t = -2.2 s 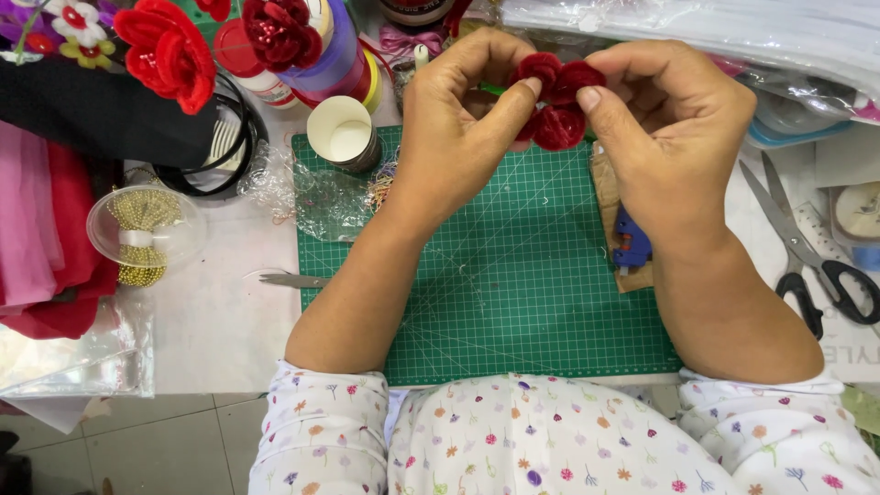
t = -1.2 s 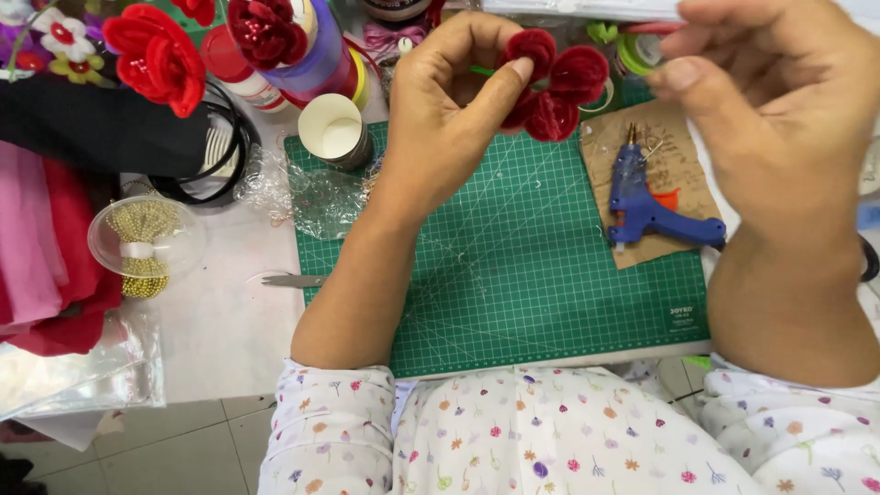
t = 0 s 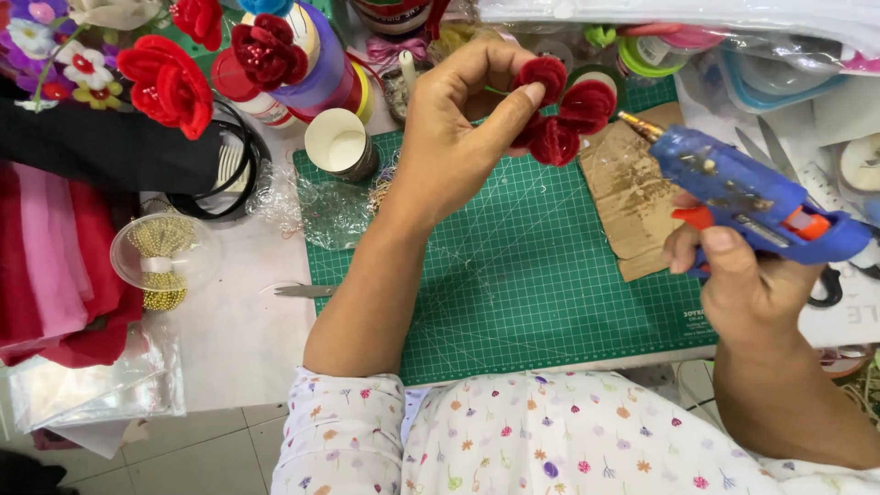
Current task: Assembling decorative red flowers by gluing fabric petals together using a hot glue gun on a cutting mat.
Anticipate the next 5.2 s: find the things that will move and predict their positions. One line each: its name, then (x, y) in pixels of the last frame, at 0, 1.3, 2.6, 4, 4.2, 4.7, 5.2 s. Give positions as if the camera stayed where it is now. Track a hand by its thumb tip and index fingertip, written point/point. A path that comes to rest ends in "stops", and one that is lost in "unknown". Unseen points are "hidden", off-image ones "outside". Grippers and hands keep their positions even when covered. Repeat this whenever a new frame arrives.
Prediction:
large dark red fabric flower: (558, 110) (570, 118) (557, 111) (544, 78) (544, 84) stops
blue hot glue gun: (749, 199) (710, 170) (726, 191) (636, 225) stops
left hand: (540, 89)/(539, 85) (555, 98)/(558, 99) (542, 86)/(541, 83) (512, 62)/(511, 54) (512, 63)/(515, 55) (517, 69)/(521, 67) (522, 74)/(529, 67)
right hand: (713, 226)/(739, 187) (671, 193)/(668, 208) (705, 220)/(741, 186) (583, 63)/(581, 59) (579, 66)/(580, 59) (572, 71)/(574, 61) (576, 62)/(576, 54)

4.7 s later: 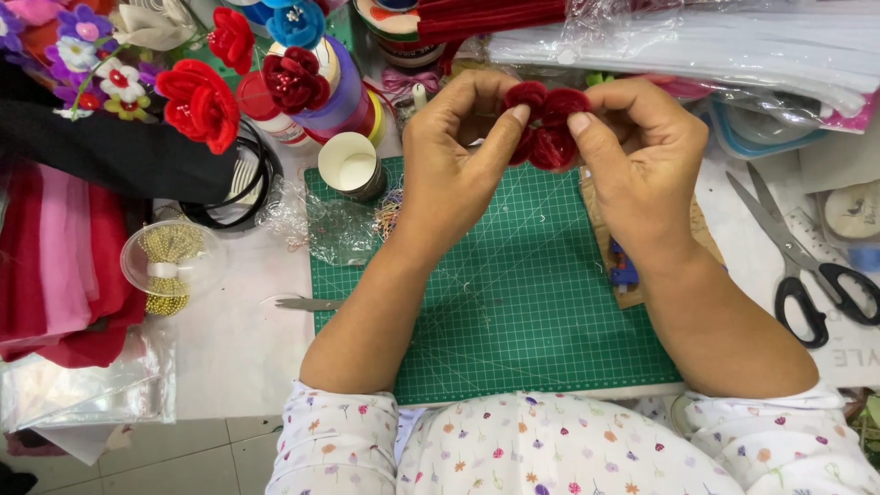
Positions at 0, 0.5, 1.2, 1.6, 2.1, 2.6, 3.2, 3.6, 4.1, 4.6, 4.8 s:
large dark red fabric flower: (545, 125) (547, 125) (550, 130) (547, 131) (553, 141) (548, 145) (547, 145) (546, 150) (544, 156) (541, 121) (541, 130)
left hand: (523, 108)/(527, 106) (527, 113)/(533, 106) (531, 121)/(537, 119) (533, 118)/(537, 116) (537, 128)/(544, 128) (534, 128)/(538, 130) (536, 134)/(536, 128) (539, 130)/(539, 126) (542, 138)/(534, 134) (524, 107)/(519, 93) (495, 112)/(518, 77)
right hand: (573, 112)/(575, 103) (577, 105)/(577, 97) (577, 106)/(578, 100) (573, 108)/(577, 93) (574, 111)/(580, 104) (567, 114)/(573, 108) (565, 116)/(571, 109) (568, 119)/(571, 111) (568, 115)/(550, 101) (566, 121)/(576, 108) (579, 117)/(580, 105)

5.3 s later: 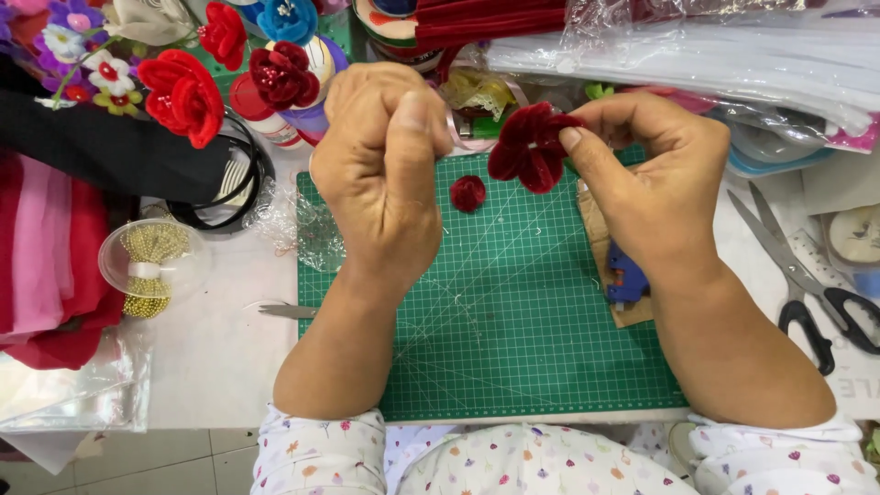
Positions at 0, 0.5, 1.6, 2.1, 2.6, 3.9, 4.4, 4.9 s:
large dark red fabric flower: (532, 146) (531, 151) (538, 154) (548, 148) (554, 152) (566, 114) (562, 134) (562, 151)
left hand: (405, 97)/(441, 158) (494, 107)/(473, 121) (530, 149)/(524, 139) (542, 143)/(544, 127) (549, 149)/(551, 134) (540, 145)/(542, 137) (547, 149)/(545, 105) (549, 149)/(550, 132)
right hand: (567, 128)/(572, 119) (564, 132)/(567, 124) (559, 144)/(567, 134) (563, 139)/(563, 137) (562, 134)/(564, 134) (589, 123)/(609, 92) (583, 125)/(592, 114) (578, 133)/(582, 121)

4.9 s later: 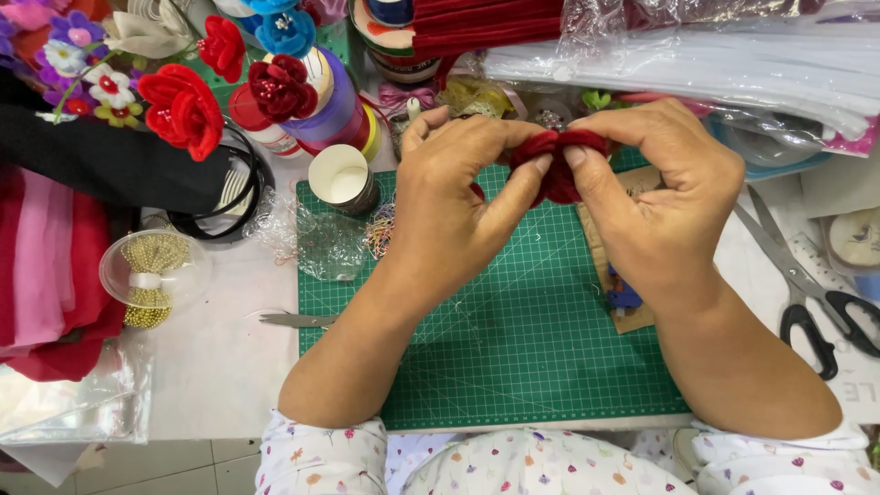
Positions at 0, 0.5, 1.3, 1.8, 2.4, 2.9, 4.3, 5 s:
large dark red fabric flower: (557, 161) (557, 156) (563, 155) (560, 162) (539, 211) stops
left hand: (545, 159)/(545, 142) (555, 159)/(544, 101) (533, 157)/(538, 143) (533, 161)/(537, 143) (495, 179)/(486, 126) outside outside (458, 213)/(464, 195)
right hand: (573, 142)/(577, 130) (576, 134)/(579, 125) (585, 130)/(588, 120) (577, 137)/(577, 134) (552, 189)/(541, 182) (486, 144)/(471, 127) (370, 37)/(361, 32) (575, 187)/(575, 174)

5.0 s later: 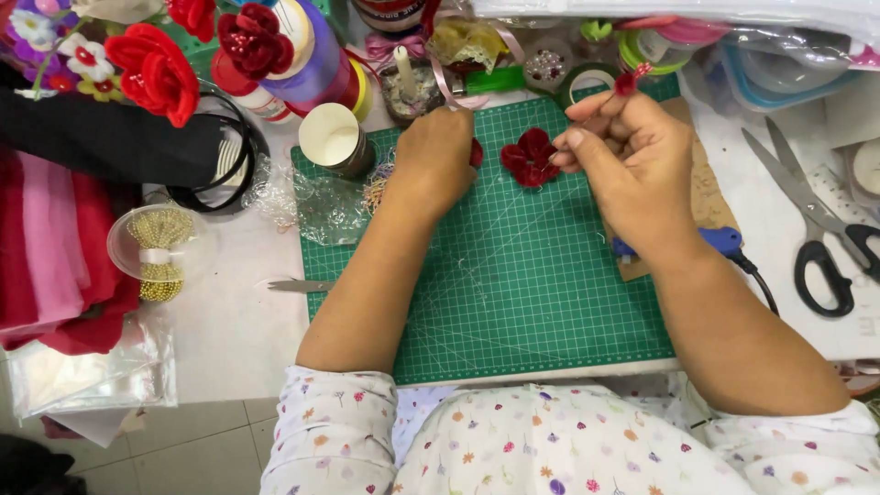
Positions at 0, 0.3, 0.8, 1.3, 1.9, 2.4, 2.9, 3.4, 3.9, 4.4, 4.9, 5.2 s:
blue hot glue gun: (630, 239) (630, 239) (630, 239) (630, 239) (630, 239) (638, 216) (702, 223) (627, 248) (631, 244) (637, 242) stops
small dark red fabric flower: (474, 154) (481, 133) (518, 140) (508, 174) hidden hidden (498, 183) stops
wire stem with red bud and stamens: (626, 85) (643, 110) (676, 184) (636, 152) (621, 136) (551, 88) (543, 142) (535, 159) (536, 159) stops
left hand: (456, 170)/(461, 151) (476, 149)/(480, 127) (494, 148)/(519, 121) (519, 176)/(524, 143) (556, 187)/(554, 186) (544, 180)/(550, 171) (546, 223)/(551, 209) (539, 238)/(537, 219) (541, 238)/(538, 221) (539, 238)/(540, 221) (535, 234)/(539, 217) (534, 232)/(540, 218)
right hand: (572, 132)/(571, 118) (600, 129)/(583, 129) (618, 156)/(613, 161) (588, 151)/(578, 148) (567, 164)/(565, 153) (661, 255)/(666, 201) (676, 238)/(701, 206) (608, 269)/(619, 249) (610, 261)/(623, 244) (616, 256)/(625, 242) stops

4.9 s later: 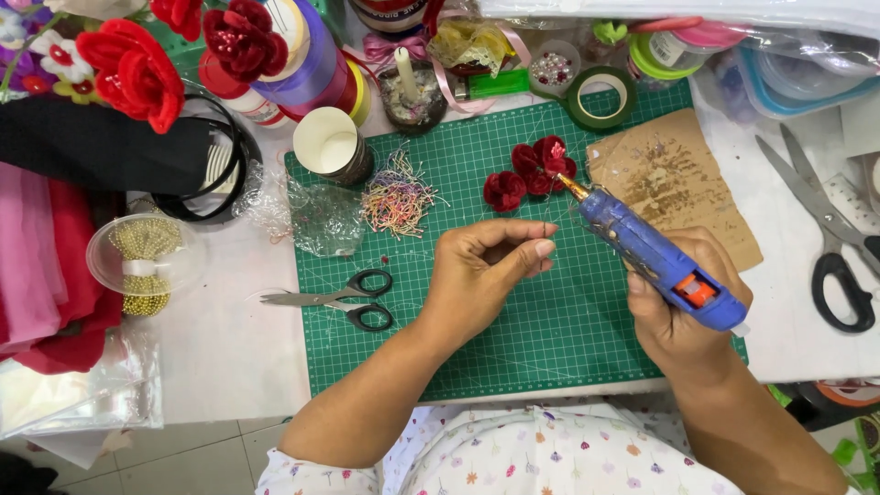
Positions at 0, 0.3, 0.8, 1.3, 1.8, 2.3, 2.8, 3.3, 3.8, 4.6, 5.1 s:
blue hot glue gun: (660, 257) (660, 256) (657, 256) (651, 261) (652, 259) (658, 230) (647, 222) stops
wire stem with red bud and stamens: (553, 165) (553, 165) (543, 170) (549, 172) (549, 173) (545, 168) (573, 182) (596, 208) (600, 203) hidden hidden
left hand: (546, 247)/(549, 229) (544, 245)/(550, 229) (547, 250)/(556, 234) (552, 251)/(561, 238) (552, 254)/(563, 242) (542, 245)/(550, 229) (524, 224)/(531, 210) (525, 224)/(532, 212) (529, 222)/(515, 173) (489, 199)/(489, 172) (495, 195)/(496, 176)
right hand: (632, 269)/(642, 256) (632, 269)/(642, 258) (631, 270)/(641, 257) (625, 281)/(635, 264) (628, 277)/(640, 260) (677, 210)/(690, 203) (669, 243)/(683, 172) (605, 209)/(601, 200) (614, 198)/(609, 200) (536, 185)/(537, 178) (530, 186)/(527, 183)

